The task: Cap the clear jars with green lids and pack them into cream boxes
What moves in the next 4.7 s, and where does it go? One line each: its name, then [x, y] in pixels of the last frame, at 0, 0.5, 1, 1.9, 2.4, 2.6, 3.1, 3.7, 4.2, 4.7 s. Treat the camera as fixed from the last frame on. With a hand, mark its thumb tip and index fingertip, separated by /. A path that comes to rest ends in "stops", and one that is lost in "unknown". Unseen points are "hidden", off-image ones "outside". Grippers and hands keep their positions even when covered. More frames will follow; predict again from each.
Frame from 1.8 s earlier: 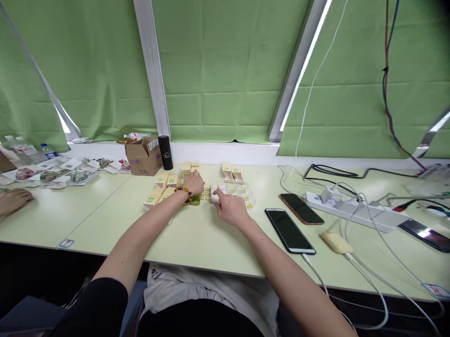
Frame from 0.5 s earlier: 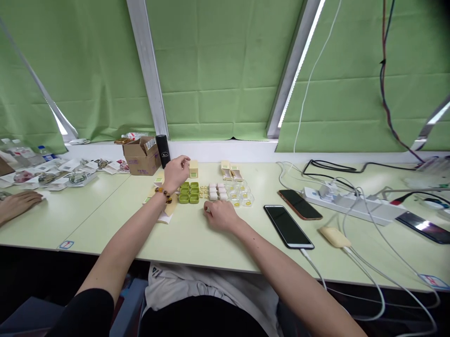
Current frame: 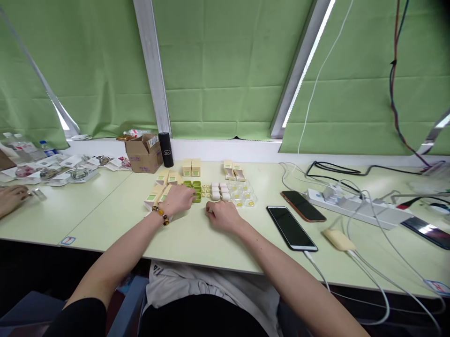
green lid: [197, 198] [200, 198] [208, 191] [211, 184] [196, 178] [195, 176] [197, 178] stops
left hand: [193, 197]/[190, 199] [194, 201]/[195, 204] [201, 199]/[205, 197] [214, 191]/[212, 179] [200, 181]/[196, 172] [195, 177]/[197, 174] [194, 180]/[199, 178] [195, 181]/[200, 176] stops
right hand: [210, 212]/[210, 212] [211, 208]/[208, 203] [209, 199]/[210, 188] [215, 192]/[219, 182] [218, 201]/[209, 197] [215, 207]/[208, 203] [213, 204]/[208, 203] [213, 203]/[210, 202] [210, 203]/[208, 206] [212, 195]/[209, 199]

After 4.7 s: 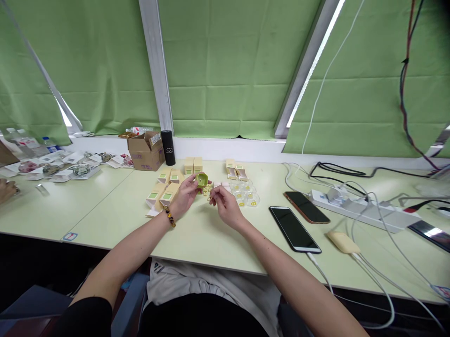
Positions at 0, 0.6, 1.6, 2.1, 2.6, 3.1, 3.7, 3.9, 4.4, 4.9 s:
green lid: [202, 179] [209, 188] [214, 192] [212, 191] [213, 191] [214, 192] [215, 189] [218, 188] [215, 190] [214, 189]
small yellow plastic piece: [210, 197] [216, 187] [216, 189] hidden hidden hidden hidden hidden hidden hidden
left hand: [200, 181]/[205, 175] [208, 189]/[211, 181] [213, 197]/[215, 187] [212, 197]/[215, 187] [216, 196]/[211, 184] [211, 190]/[208, 191] [208, 186]/[205, 189] [203, 184]/[203, 181] [213, 195]/[214, 183] [212, 194]/[212, 183]
right hand: [214, 194]/[212, 198] [219, 189]/[216, 186] [217, 192]/[212, 193] [217, 194]/[213, 194] [213, 196]/[213, 185] [214, 196]/[214, 185] [216, 194]/[217, 184] [218, 194]/[219, 182] [217, 195]/[215, 180] [217, 196]/[211, 190]

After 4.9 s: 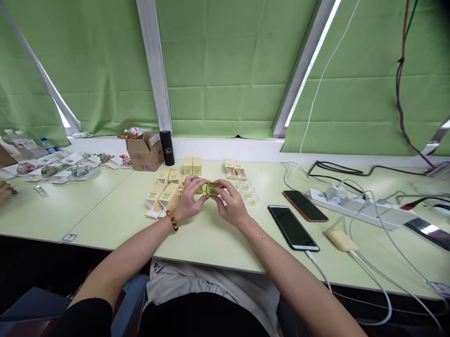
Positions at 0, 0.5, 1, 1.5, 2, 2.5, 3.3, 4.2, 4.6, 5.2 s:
green lid: [213, 189] [213, 188] [213, 189] [209, 190] [211, 189] [204, 182] [203, 182] [203, 183] [205, 185] [207, 187]
white rounded insert: hidden hidden hidden hidden hidden hidden [226, 194] [220, 187] [217, 188] [215, 189]
left hand: [210, 194]/[211, 183] [211, 194]/[211, 183] [211, 194]/[210, 183] [205, 187]/[203, 196] [206, 193]/[209, 177] [208, 188]/[206, 176] [202, 183]/[201, 176] [202, 184]/[203, 176] [205, 186]/[206, 179] [211, 188]/[208, 181]
right hand: [216, 195]/[210, 190] [216, 195]/[210, 191] [216, 195]/[212, 186] [211, 197]/[209, 183] [211, 196]/[213, 185] [223, 187]/[221, 183] [233, 196]/[227, 192] [222, 188]/[221, 180] [217, 191]/[220, 178] [214, 190]/[221, 185]

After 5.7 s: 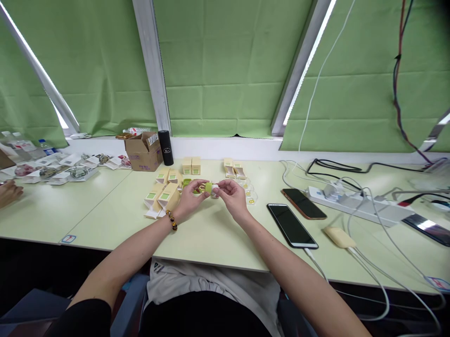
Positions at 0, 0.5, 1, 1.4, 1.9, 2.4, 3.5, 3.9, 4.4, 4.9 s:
right hand: [212, 189]/[219, 185] [213, 187]/[218, 186] [213, 190]/[217, 187] [212, 194]/[210, 187] [212, 194]/[208, 187] [213, 193]/[208, 188] [213, 195]/[204, 184] [212, 195]/[205, 183] [210, 196]/[208, 183] [212, 193]/[215, 182]

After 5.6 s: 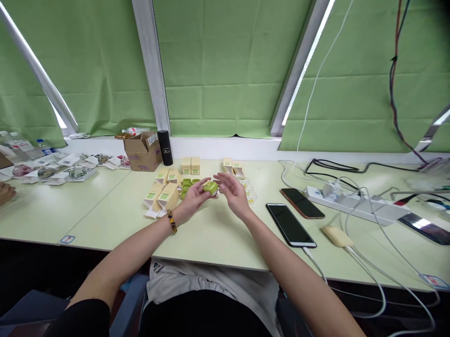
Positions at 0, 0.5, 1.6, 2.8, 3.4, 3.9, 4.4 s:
green lid: [210, 187] [207, 184] [197, 177] [194, 176] [198, 177] [204, 181] [206, 184]
clear jar: [251, 200] [251, 198] [215, 186] [214, 187] [209, 191] stops
left hand: [212, 193]/[211, 179] [209, 189]/[206, 179] [195, 179]/[197, 183] [194, 179]/[194, 176] [198, 180]/[199, 175] [204, 185]/[204, 177] [206, 187]/[207, 179]
right hand: [220, 183]/[219, 175] [253, 197]/[249, 196] [219, 181]/[219, 180] [211, 192]/[213, 180] [213, 188]/[210, 185] stops

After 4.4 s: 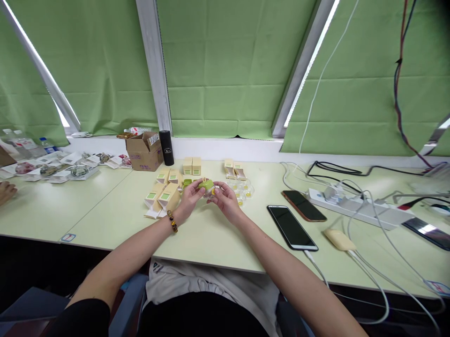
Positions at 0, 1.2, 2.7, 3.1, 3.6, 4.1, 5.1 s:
green lid: [207, 184] [209, 186] [208, 184] [209, 186] [217, 198] [215, 193] [215, 204]
clear jar: [212, 192] [213, 186] [209, 191] [210, 191] [215, 203] [216, 200] [214, 210]
left hand: [206, 188]/[207, 179] [212, 195]/[206, 178] [207, 191]/[208, 180] [210, 197]/[206, 178] [216, 204]/[218, 186] [217, 200]/[216, 187] [217, 209]/[215, 200]
right hand: [214, 189]/[213, 184] [214, 187]/[218, 180] [210, 192]/[213, 181] [214, 191]/[213, 182] [218, 185]/[215, 184] [222, 180]/[218, 185] [224, 173]/[228, 178]

